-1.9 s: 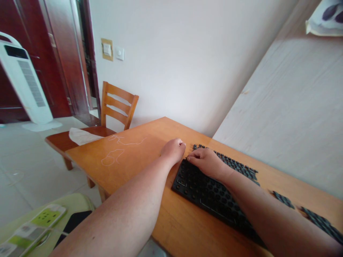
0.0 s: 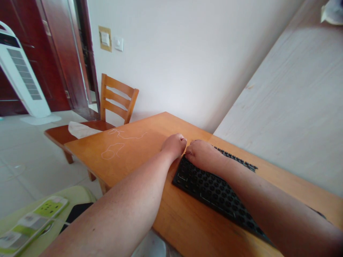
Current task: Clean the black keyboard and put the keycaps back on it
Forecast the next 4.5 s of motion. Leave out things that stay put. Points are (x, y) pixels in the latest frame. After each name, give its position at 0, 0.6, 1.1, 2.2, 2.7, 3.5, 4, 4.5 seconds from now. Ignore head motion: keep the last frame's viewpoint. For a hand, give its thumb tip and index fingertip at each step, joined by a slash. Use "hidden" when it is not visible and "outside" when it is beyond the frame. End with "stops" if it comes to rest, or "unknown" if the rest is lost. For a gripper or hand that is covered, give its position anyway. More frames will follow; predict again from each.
small black keycap: (185, 155) (185, 154) (207, 139) (205, 140) (204, 140) (204, 137) (205, 139) (204, 140)
left hand: (185, 140)/(184, 145) (185, 140)/(184, 145) (196, 135)/(195, 139) (201, 142)/(202, 143) (206, 139)/(206, 141) (204, 136)/(205, 140) (204, 140)/(204, 142) (204, 138)/(202, 144)
right hand: (188, 154)/(191, 158) (189, 154)/(192, 161) (210, 140)/(206, 147) (209, 141)/(204, 139) (207, 143)/(203, 140) (207, 142)/(205, 139) (208, 143)/(204, 141) (208, 144)/(203, 144)

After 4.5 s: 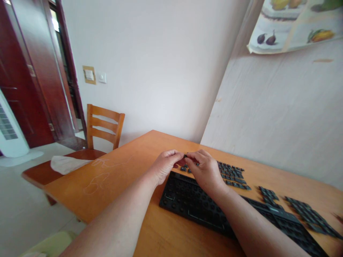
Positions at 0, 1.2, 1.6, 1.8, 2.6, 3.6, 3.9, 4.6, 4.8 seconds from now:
small black keycap: (185, 156) (174, 171) (173, 172) stops
left hand: (184, 155)/(184, 160) (173, 155)/(173, 162) stops
right hand: (189, 160)/(185, 159) (177, 172)/(177, 175) (176, 174)/(176, 176) (176, 174)/(176, 176) (175, 174)/(177, 176) (180, 174)/(174, 177) (180, 176)/(175, 180) (181, 176)/(175, 178) (181, 181)/(173, 177)

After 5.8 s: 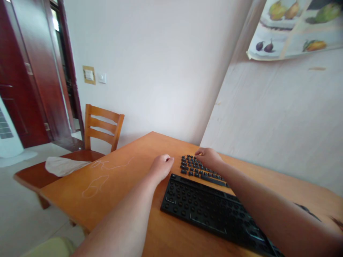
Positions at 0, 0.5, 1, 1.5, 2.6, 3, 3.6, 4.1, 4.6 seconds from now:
small black keycap: hidden (191, 153) (189, 154) (188, 155) (183, 176) (183, 178) stops
right hand: (198, 157)/(196, 156) (193, 156)/(191, 155) (190, 156)/(189, 155) (190, 156)/(190, 157) (186, 178)/(185, 179) (186, 179)/(186, 181) stops

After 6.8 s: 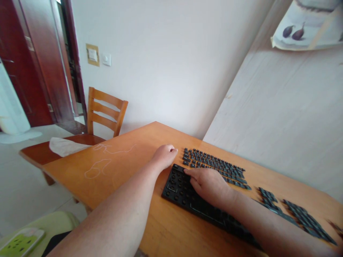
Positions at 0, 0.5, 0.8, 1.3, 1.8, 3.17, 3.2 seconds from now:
left hand: (177, 150)/(175, 157) (178, 151)/(175, 157) (185, 157)/(182, 160) (186, 169)/(183, 169) (185, 163)/(183, 165) (178, 148)/(176, 156) (178, 148)/(176, 156)
right hand: (194, 177)/(184, 174) (212, 196)/(199, 188) (211, 231)/(212, 244) (199, 249)/outside (204, 242)/(210, 255) (210, 153)/(207, 155) (209, 152)/(206, 154)

